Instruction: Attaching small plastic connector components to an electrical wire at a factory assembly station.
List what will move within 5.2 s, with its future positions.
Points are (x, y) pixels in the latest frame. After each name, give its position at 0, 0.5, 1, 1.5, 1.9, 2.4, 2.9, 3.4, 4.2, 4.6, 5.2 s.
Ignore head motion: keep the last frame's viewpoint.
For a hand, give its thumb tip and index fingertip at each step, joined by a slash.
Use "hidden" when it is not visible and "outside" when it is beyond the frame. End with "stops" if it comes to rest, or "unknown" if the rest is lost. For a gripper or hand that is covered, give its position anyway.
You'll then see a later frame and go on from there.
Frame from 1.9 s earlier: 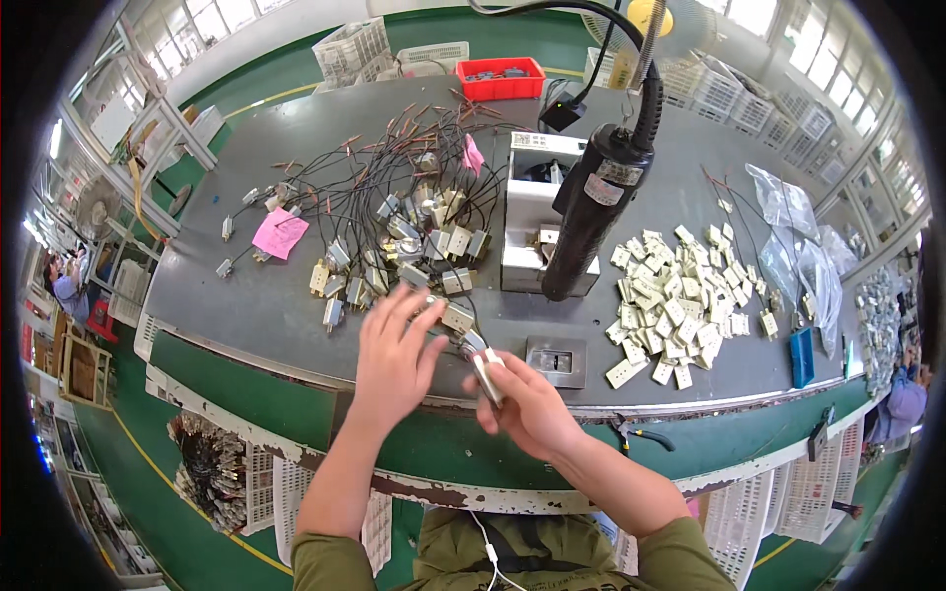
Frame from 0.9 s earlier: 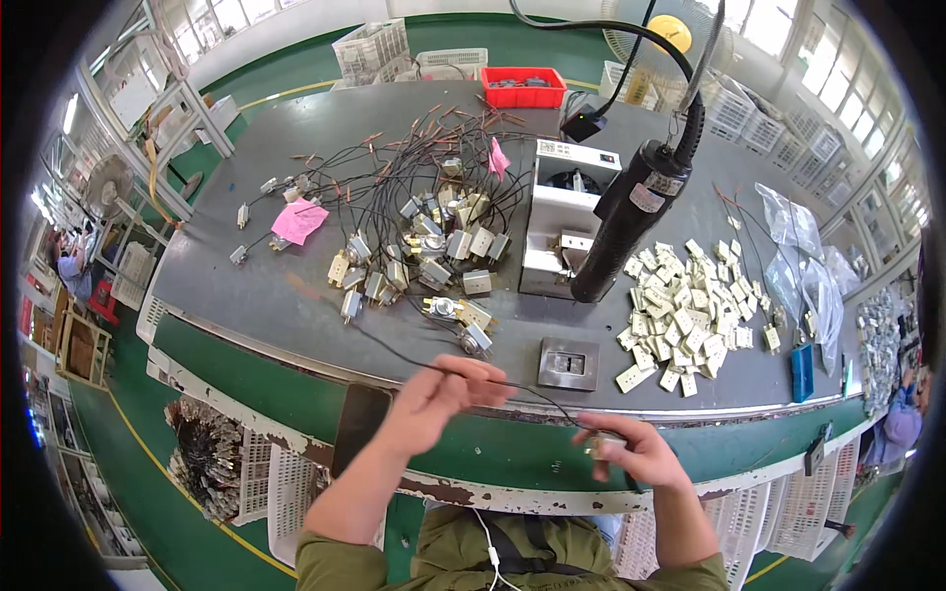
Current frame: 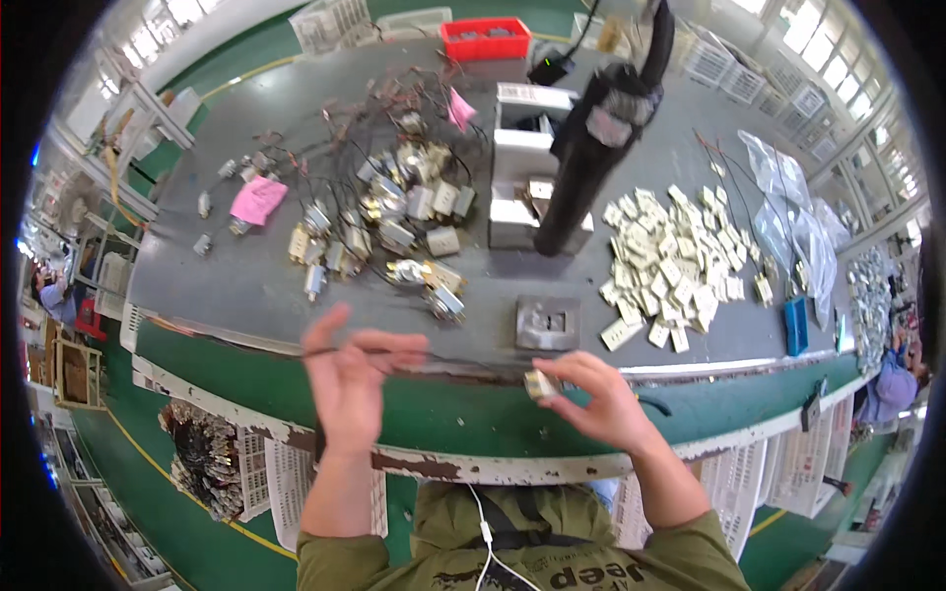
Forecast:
metal thermostat switch with black wire: (540, 384) (508, 397) (499, 408) (248, 467) hidden hidden hidden hidden hidden hidden hidden
metal thermostat switch with black wire: (446, 301) (446, 301) (446, 301) (446, 301) (446, 301) (446, 301) (446, 301) (446, 290) (594, 411) (599, 415) (541, 404)
left hand: (337, 357)/(345, 305) (506, 415)/(512, 362) (493, 422)/(492, 389) (244, 468)/(237, 464) (262, 421)/(236, 411) (364, 402)/(325, 353) (362, 406)/(329, 352) (363, 406)/(334, 351) (361, 406)/(334, 352) (360, 407)/(333, 355) (419, 372)/(439, 342)
right hand: (548, 403)/(540, 365) (520, 420)/(513, 383) (523, 424)/(522, 385) (719, 293)/(749, 269) (679, 323)/(704, 288) (650, 335)/(674, 296) (493, 350)/(477, 317) (438, 326)/(434, 299) (587, 435)/(597, 404) (592, 439)/(602, 409) (544, 429)/(542, 389)

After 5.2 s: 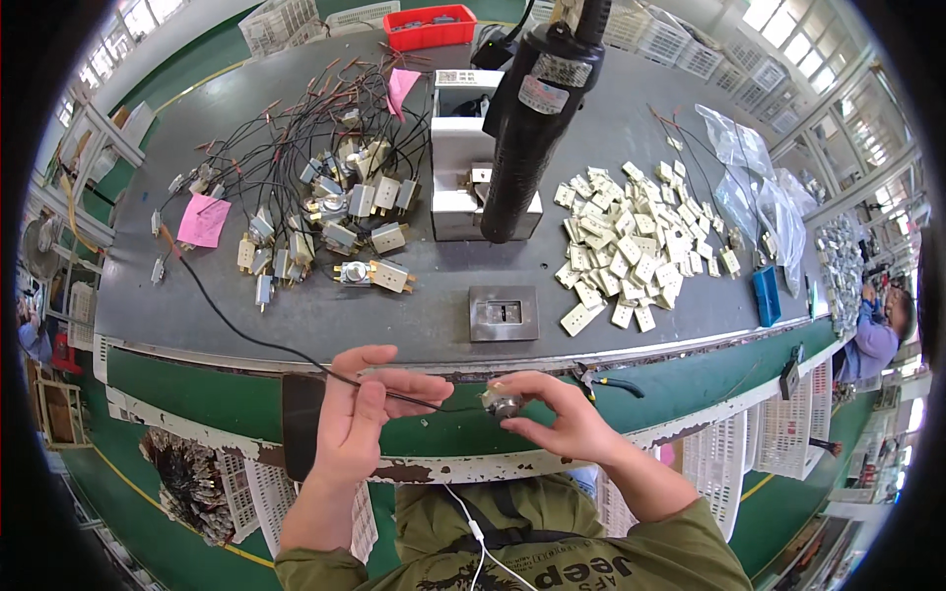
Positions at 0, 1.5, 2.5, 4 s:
metal thermostat switch with black wire: (501, 400) (528, 373) (528, 378) (470, 387)
left hand: (369, 379)/(388, 345) (322, 417)/(291, 366) (328, 408)/(292, 357) (462, 406)/(449, 359)
right hand: (510, 424)/(502, 383) (517, 398)/(527, 355) (519, 408)/(528, 363) (487, 407)/(476, 367)

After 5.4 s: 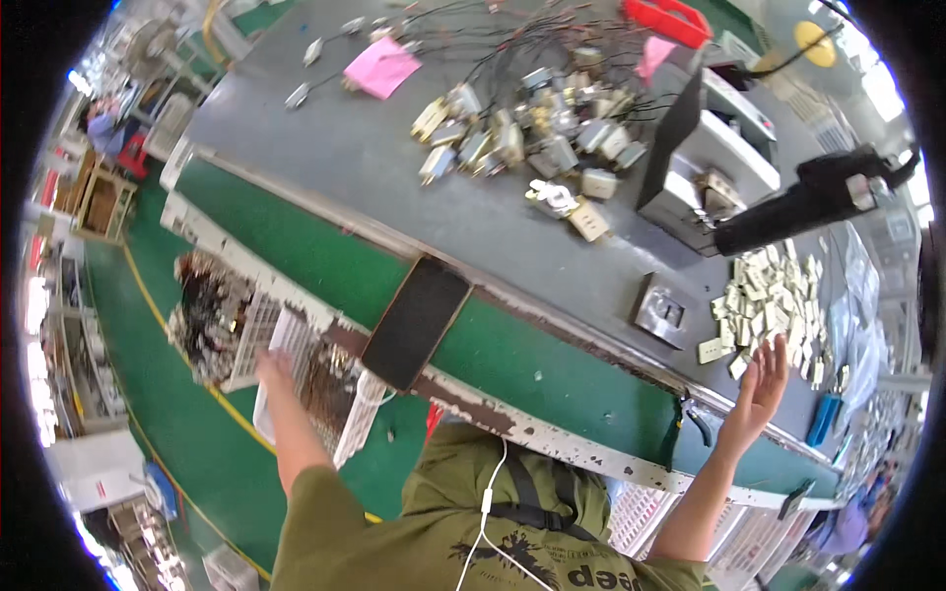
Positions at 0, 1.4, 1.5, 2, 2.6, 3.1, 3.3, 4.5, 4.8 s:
metal thermostat switch with black wire: (551, 197) (694, 405) (699, 395) (675, 384) (627, 392) (598, 357) (597, 355) (351, 232) hidden
left hand: (268, 334)/(277, 333) (492, 170)/(529, 160) (486, 191)/(524, 166) (546, 273)/(575, 277) (601, 377)/(628, 309) (609, 383)/(634, 307) (610, 379)/(639, 308) (361, 246)/(341, 213) (255, 321)/(263, 319)
right hand: (761, 371)/(787, 347) (676, 406)/(698, 380) (684, 398)/(703, 367) (670, 394)/(698, 354) (676, 377)/(653, 342) (627, 395)/(649, 351) (626, 391)/(643, 347) (789, 352)/(821, 337) (776, 376)/(800, 356)

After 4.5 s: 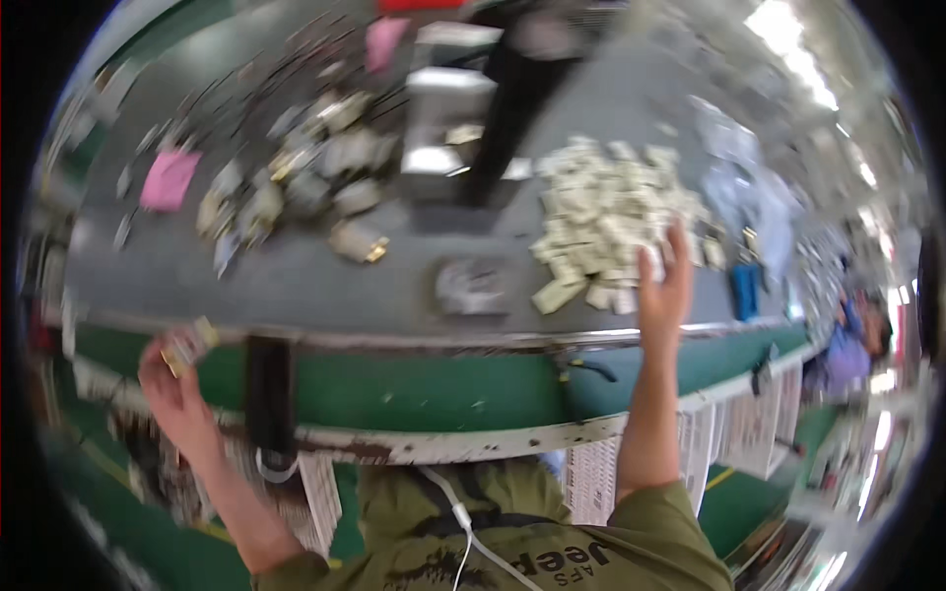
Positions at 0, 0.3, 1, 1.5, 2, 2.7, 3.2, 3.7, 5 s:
metal thermostat switch with black wire: hidden hidden hidden hidden (360, 272) (571, 414) (536, 382) (533, 353) (489, 335)
left hand: (182, 364)/(159, 342) (175, 458)/(181, 453) (141, 375)/(132, 367) (303, 205)/(285, 178) (333, 301)/(330, 272) (309, 257)/(288, 211) (348, 369)/(372, 309) (267, 306)/(291, 268) (334, 335)/(344, 280)
right hand: (646, 251)/(678, 218) (640, 283)/(661, 249) (620, 295)/(633, 261) (546, 324)/(544, 290) (382, 347)/(367, 284) (558, 431)/(551, 392) (515, 384)/(498, 378) (509, 369)/(496, 330) (493, 356)/(488, 313)

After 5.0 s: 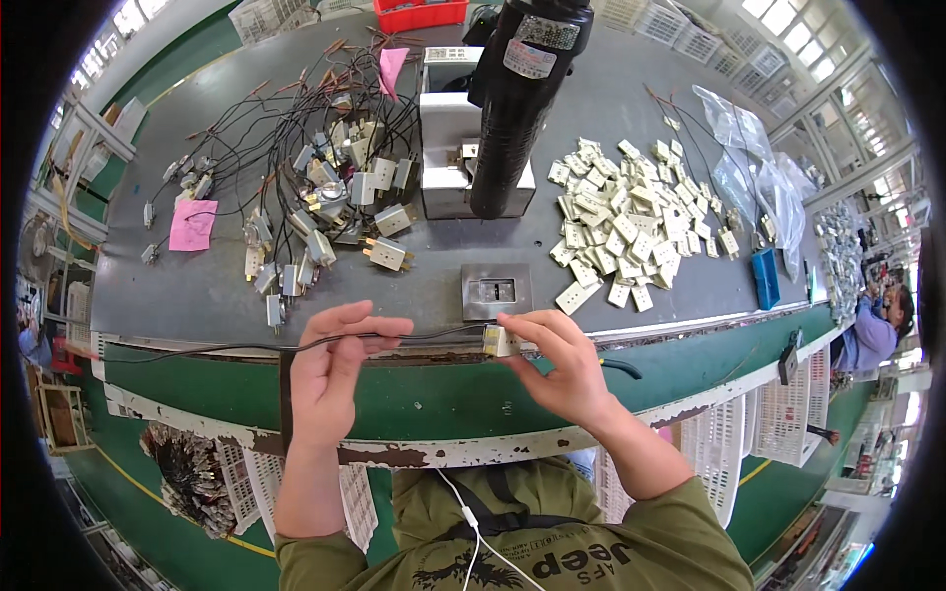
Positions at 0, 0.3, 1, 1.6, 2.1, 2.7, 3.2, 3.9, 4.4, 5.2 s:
metal thermostat switch with black wire: (503, 341) (469, 365) (450, 367) (171, 449) hidden hidden hidden hidden hidden hidden
metal thermostat switch with black wire: hidden hidden hidden hidden hidden hidden (246, 283) (521, 419) (573, 404) (552, 363)
left hand: (358, 352)/(363, 301) (460, 387)/(444, 324) (436, 383)/(423, 336) (179, 447)/(173, 443) (266, 485)/(275, 480) (288, 298)/(261, 271) (263, 280)/(241, 247) (295, 322)/(309, 267) (231, 312)/(250, 272) (292, 342)/(328, 312)
right hand: (511, 362)/(501, 321) (480, 391)/(469, 347) (497, 382)/(490, 341) (652, 274)/(681, 234) (625, 283)/(646, 240) (588, 302)/(595, 259) (544, 338)/(535, 308) (499, 423)/(477, 397) (553, 397)/(533, 376) (555, 386)/(536, 338)

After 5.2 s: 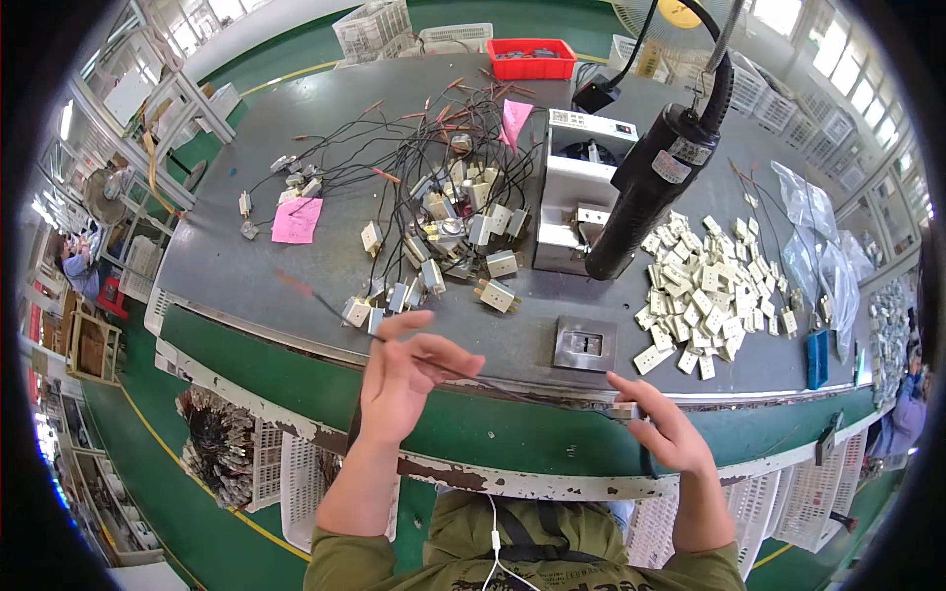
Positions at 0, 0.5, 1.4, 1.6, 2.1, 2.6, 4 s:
metal thermostat switch with black wire: (627, 409) (600, 382) (540, 395) (541, 397) (387, 373) hidden hidden
metal thermostat switch with black wire: (356, 312) (356, 312) (356, 312) (356, 312) (356, 312) (356, 312) (520, 462)
left hand: (404, 352)/(441, 333) (417, 361)/(437, 319) (540, 420)/(540, 365) (542, 419)/(543, 378) (386, 384)/(360, 346) (277, 474)/(283, 472) (482, 393)/(478, 376)
right hand: (620, 433)/(612, 387) (598, 398)/(600, 364) (554, 419)/(548, 380) (558, 420)/(555, 382) (710, 308)/(733, 280) (711, 343)/(743, 306) (522, 472)/(507, 413)

